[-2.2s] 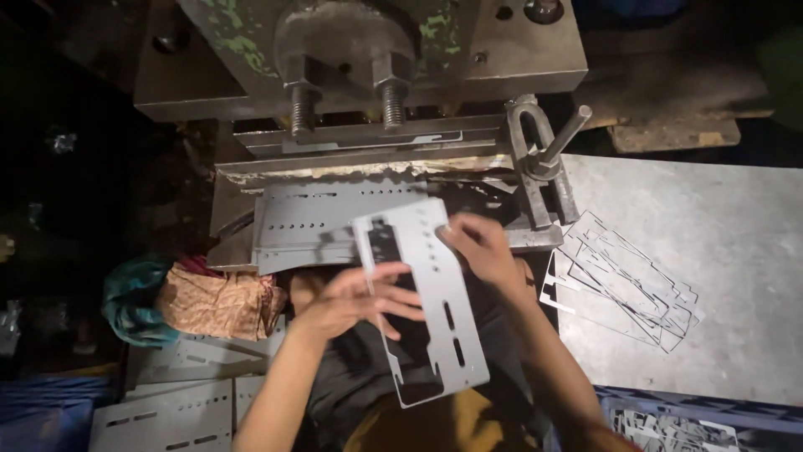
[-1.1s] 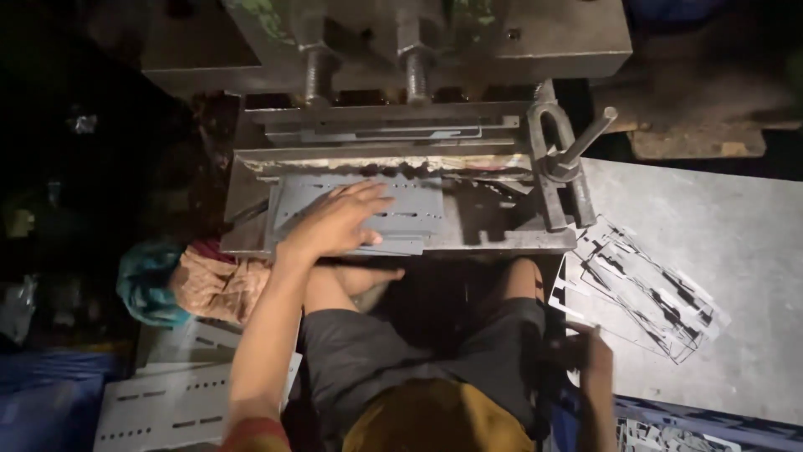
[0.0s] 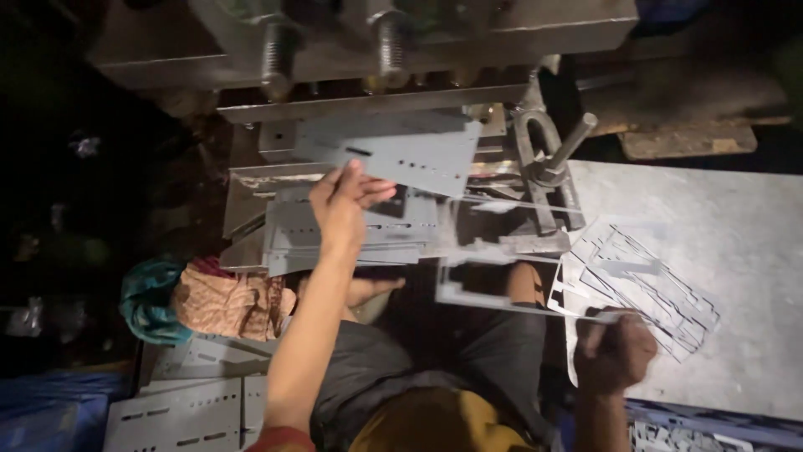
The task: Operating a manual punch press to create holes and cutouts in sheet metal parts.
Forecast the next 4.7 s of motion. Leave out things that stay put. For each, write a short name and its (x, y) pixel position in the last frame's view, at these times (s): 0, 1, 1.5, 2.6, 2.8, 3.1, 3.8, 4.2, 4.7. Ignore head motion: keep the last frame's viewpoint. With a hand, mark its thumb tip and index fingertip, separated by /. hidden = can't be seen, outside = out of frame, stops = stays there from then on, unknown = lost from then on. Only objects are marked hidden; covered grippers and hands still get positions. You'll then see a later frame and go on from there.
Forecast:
grey perforated metal sheet: (542, 261) (628, 289) stops
grey perforated metal sheet: (386, 153) (377, 138) (377, 138) (403, 246) (446, 301) (457, 321) (357, 279) (372, 145) (372, 145)
grey perforated metal sheet: (358, 222) (358, 222) (350, 217) (338, 176) (375, 137) (375, 137) (375, 137) (403, 264) (454, 312)
left hand: (355, 162)/(365, 166) (361, 152)/(381, 160) (366, 253)/(385, 218) (339, 235)/(337, 222) (359, 154)/(375, 158) (436, 243)/(463, 243) (313, 291)/(318, 255) (327, 163)/(342, 153) (424, 269)/(456, 272)
right hand: (599, 312)/(603, 325) (521, 307)/(514, 300) (516, 307)/(509, 299) (475, 262)/(464, 284) (513, 313)/(498, 332) (534, 318)/(509, 311) (432, 167)/(421, 163) (496, 270)/(483, 293) (527, 286)/(509, 300)

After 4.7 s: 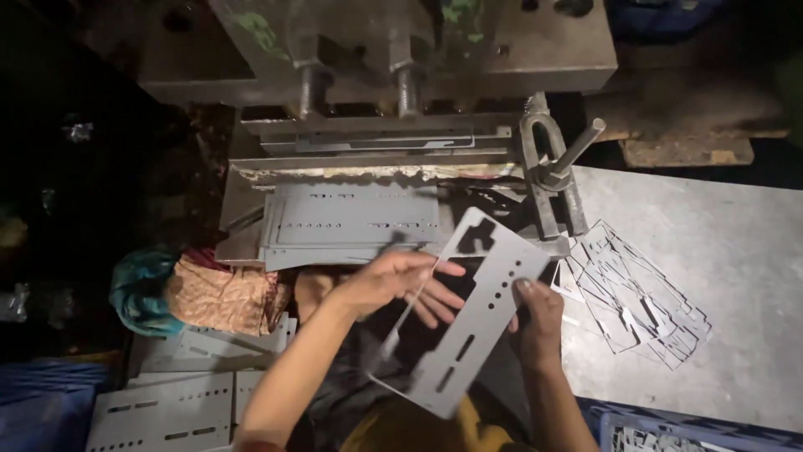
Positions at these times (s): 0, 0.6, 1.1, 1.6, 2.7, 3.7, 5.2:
grey perforated metal sheet: (386, 138) (392, 161) (568, 219) (705, 265) (635, 303) hidden hidden
grey perforated metal sheet: (458, 311) (346, 217) (385, 133) (385, 133) (385, 133) (385, 133) hidden
grey perforated metal sheet: (356, 215) (356, 215) (356, 215) (356, 215) (309, 262) (390, 118) (430, 301)
grey perforated metal sheet: hidden hidden hidden hidden (368, 214) (367, 206) (378, 136)
left hand: (428, 267)/(460, 271) (309, 248)/(303, 213) (354, 141)/(377, 147) (367, 139)/(387, 150) (296, 295)/(299, 280) (383, 241)/(401, 201) (369, 148)/(389, 159)
right hand: (531, 286)/(512, 300) (462, 168)/(458, 181) (749, 390)/(729, 370) (738, 364)/(711, 375) (456, 206)/(443, 197) (639, 358)/(590, 349) (508, 310)/(491, 301)

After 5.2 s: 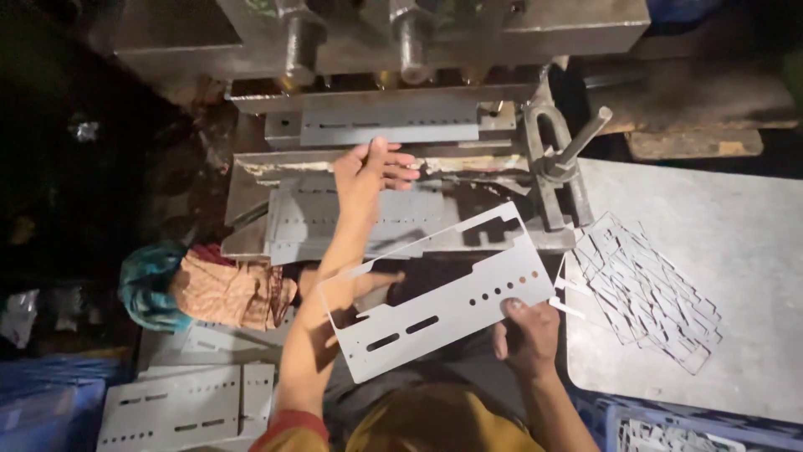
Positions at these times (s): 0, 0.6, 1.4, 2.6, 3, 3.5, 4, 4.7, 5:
grey perforated metal sheet: (437, 293) (457, 302) (407, 135) (396, 120) (396, 120) (390, 131) (545, 271) (653, 288) (653, 288)
grey perforated metal sheet: (390, 124) (390, 124) (431, 257) (448, 300) (470, 323) (336, 253) (394, 121) stops
left hand: (378, 139)/(397, 151) (416, 278)/(448, 244) (366, 144)/(384, 139) (420, 176)/(439, 198) (432, 301)/(465, 273) (304, 285)/(302, 248) (372, 127)/(388, 135) (345, 232)/(368, 207) (349, 233)/(358, 203)
right hand: (514, 302)/(497, 294) (504, 242)/(489, 249) (506, 279)/(499, 300) (529, 309)/(511, 313) (506, 258)/(495, 262) (448, 134)/(437, 138) (593, 315)/(614, 316) (510, 281)/(502, 268) (460, 148)/(439, 141)

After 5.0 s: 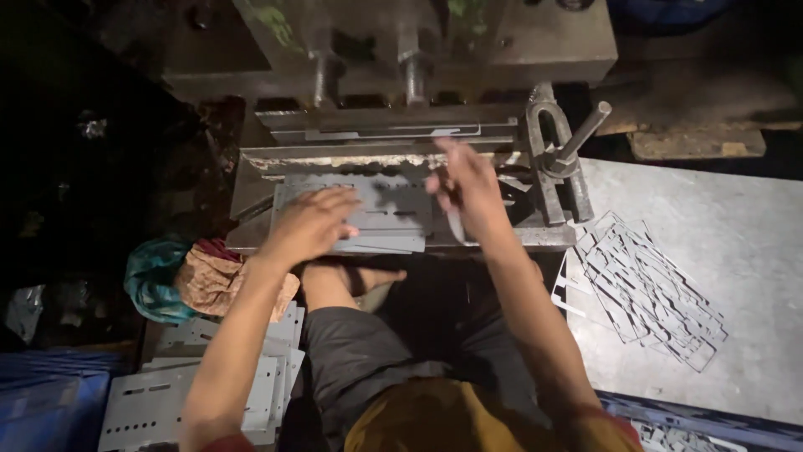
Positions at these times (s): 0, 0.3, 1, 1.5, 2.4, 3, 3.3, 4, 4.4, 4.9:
grey perforated metal sheet: (393, 129) (398, 208) (651, 281) stops
grey perforated metal sheet: (355, 205) (353, 205) (324, 185) (391, 125) (391, 125) (440, 280) (456, 306) (336, 221) (386, 120) (386, 120)
grey perforated metal sheet: hidden hidden hidden (370, 204) (289, 221) (396, 119) (396, 119) (389, 137) (429, 296) (440, 314)
left hand: (350, 236)/(358, 206) (339, 218)/(357, 183) (314, 236)/(301, 225) (395, 143)/(407, 150) (286, 258)/(294, 265) (380, 139)/(396, 144) (437, 201)/(462, 217) (301, 255)/(307, 224) (370, 126)/(391, 138) (397, 294)/(427, 276)
right hand: (455, 150)/(436, 144) (509, 234)/(490, 241) (519, 304)/(517, 293) (493, 304)/(489, 296) (449, 247)/(444, 239) (516, 312)/(506, 325) (532, 317)/(515, 315) (453, 137)/(439, 150) (511, 307)/(495, 310) (477, 253)/(473, 263)

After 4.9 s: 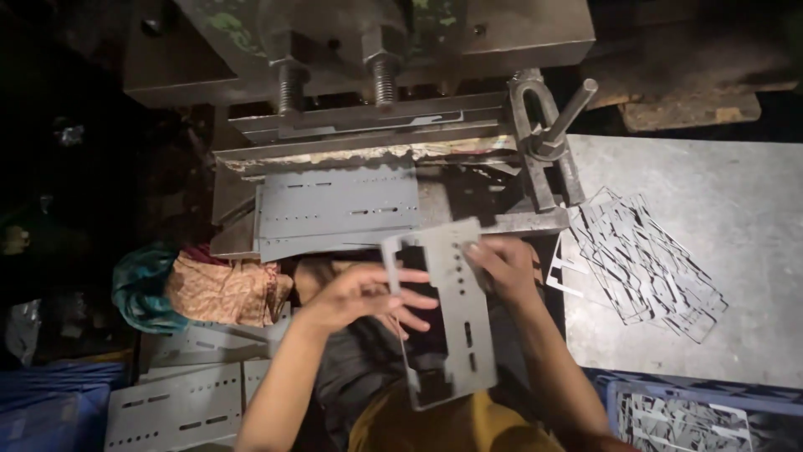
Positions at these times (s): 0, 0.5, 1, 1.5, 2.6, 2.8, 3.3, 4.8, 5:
grey perforated metal sheet: (373, 122) (394, 153) (630, 281) (650, 264) (650, 264) (650, 264) hidden hidden hidden
grey perforated metal sheet: (439, 314) (339, 216) (379, 115) (379, 115) (714, 265) (718, 274) (640, 270) stops
grey perforated metal sheet: (339, 202) (339, 202) (339, 202) (304, 235) (375, 116) (376, 113) (376, 113) (387, 177) (413, 290)
grey perforated metal sheet: hidden hidden hidden (355, 204) (355, 204) (355, 204) (345, 219) (307, 169) (353, 120)
left hand: (394, 295)/(424, 274) (298, 239)/(299, 205) (375, 160)/(384, 153) (291, 260)/(292, 229) (354, 126)/(376, 138) (364, 125)/(387, 147) (332, 265)/(364, 228) (315, 223)/(312, 212) (357, 122)/(374, 127)
right hand: (474, 247)/(471, 257) (467, 165)/(453, 191) (689, 369)/(659, 353) (507, 275)/(504, 263) (760, 370)/(716, 359) (766, 374)/(722, 359) (624, 296)/(584, 303) (432, 210)/(439, 227) (476, 300)/(491, 286)

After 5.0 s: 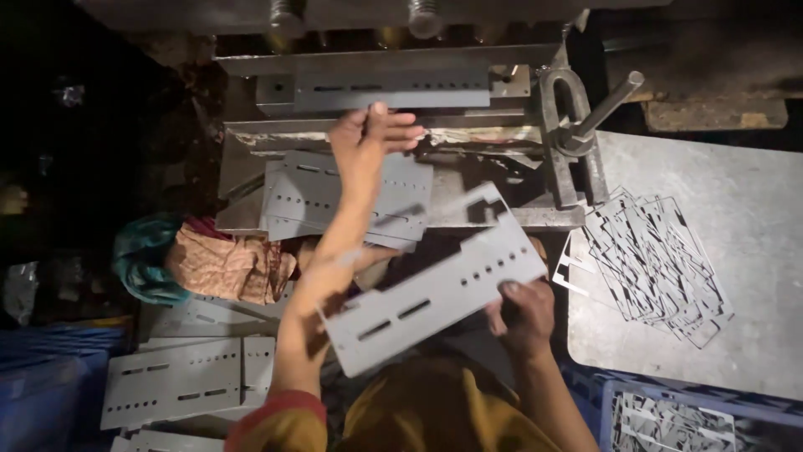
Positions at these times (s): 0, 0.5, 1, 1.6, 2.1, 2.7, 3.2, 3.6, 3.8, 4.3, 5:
grey perforated metal sheet: (429, 279) (502, 292) (375, 264) (397, 104) (397, 104) (405, 216) (692, 283) (663, 273) stops
grey perforated metal sheet: (393, 85) (393, 85) (393, 85) (446, 254) (439, 298) (377, 142) (376, 185) (374, 195) (383, 180) (402, 99) (402, 99)
left hand: (381, 107)/(397, 115) (458, 273)/(492, 268) (337, 281)/(364, 246) (383, 105)/(408, 121) (387, 254)/(433, 246) (339, 169)/(345, 139) (350, 217)/(371, 215) (344, 233)/(367, 235) (357, 215)/(383, 215) (386, 101)/(407, 124) (361, 249)/(382, 175)
right hand: (490, 294)/(505, 282) (578, 265)/(548, 260) (467, 143)/(450, 137) (529, 279)/(527, 291) (495, 224)/(486, 242) (513, 219)/(498, 240) (752, 402)/(723, 388) (601, 324)/(586, 318) (567, 305)/(553, 300) (549, 299)/(538, 294) (502, 283)/(492, 278)

